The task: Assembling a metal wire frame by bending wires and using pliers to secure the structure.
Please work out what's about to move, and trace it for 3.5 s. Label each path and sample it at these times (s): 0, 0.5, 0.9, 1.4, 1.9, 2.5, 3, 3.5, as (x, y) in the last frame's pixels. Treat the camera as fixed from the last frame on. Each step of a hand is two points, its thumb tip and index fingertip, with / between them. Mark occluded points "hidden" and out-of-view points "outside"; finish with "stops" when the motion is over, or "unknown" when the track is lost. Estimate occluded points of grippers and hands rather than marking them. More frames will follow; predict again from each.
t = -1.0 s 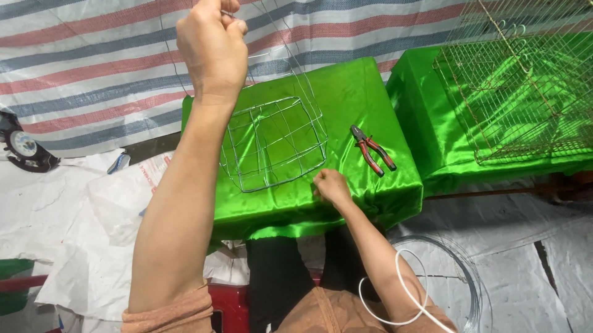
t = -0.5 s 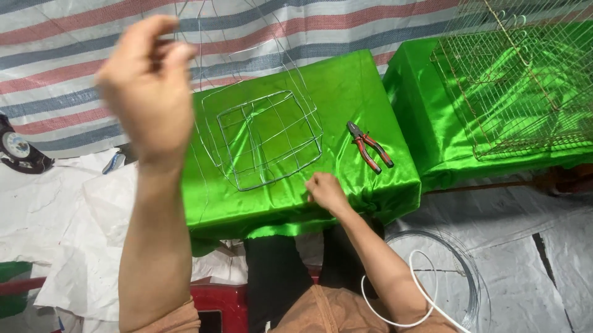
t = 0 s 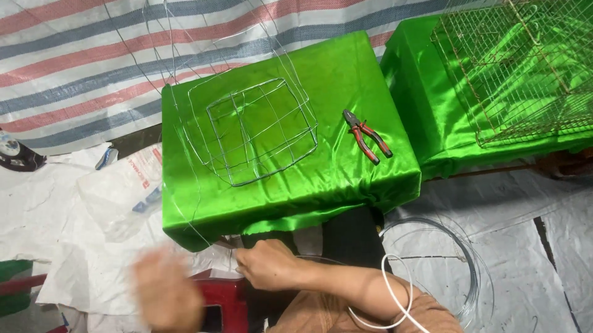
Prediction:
red-handled pliers: (364, 135) (364, 135) (364, 135) (359, 128) (306, 234) (284, 232) (286, 247) (288, 251)
long thin wire strand: (230, 247) (220, 247) (259, 257) (271, 205) (279, 205) (285, 212) (293, 220) (297, 229)
left hand: (158, 272)/(150, 262) (248, 263)/(261, 239) (248, 267)/(254, 262) (252, 218)/(254, 218) (259, 218)/(261, 219) (262, 230)/(263, 219) (277, 224)/(278, 231) (278, 231)/(281, 240)
right hand: (240, 265)/(250, 267) (259, 257)/(267, 264) (260, 260)/(266, 262) (361, 140)/(369, 139) (309, 251)/(303, 234) (286, 257)/(286, 251) (288, 265)/(294, 254) (284, 263)/(294, 263)

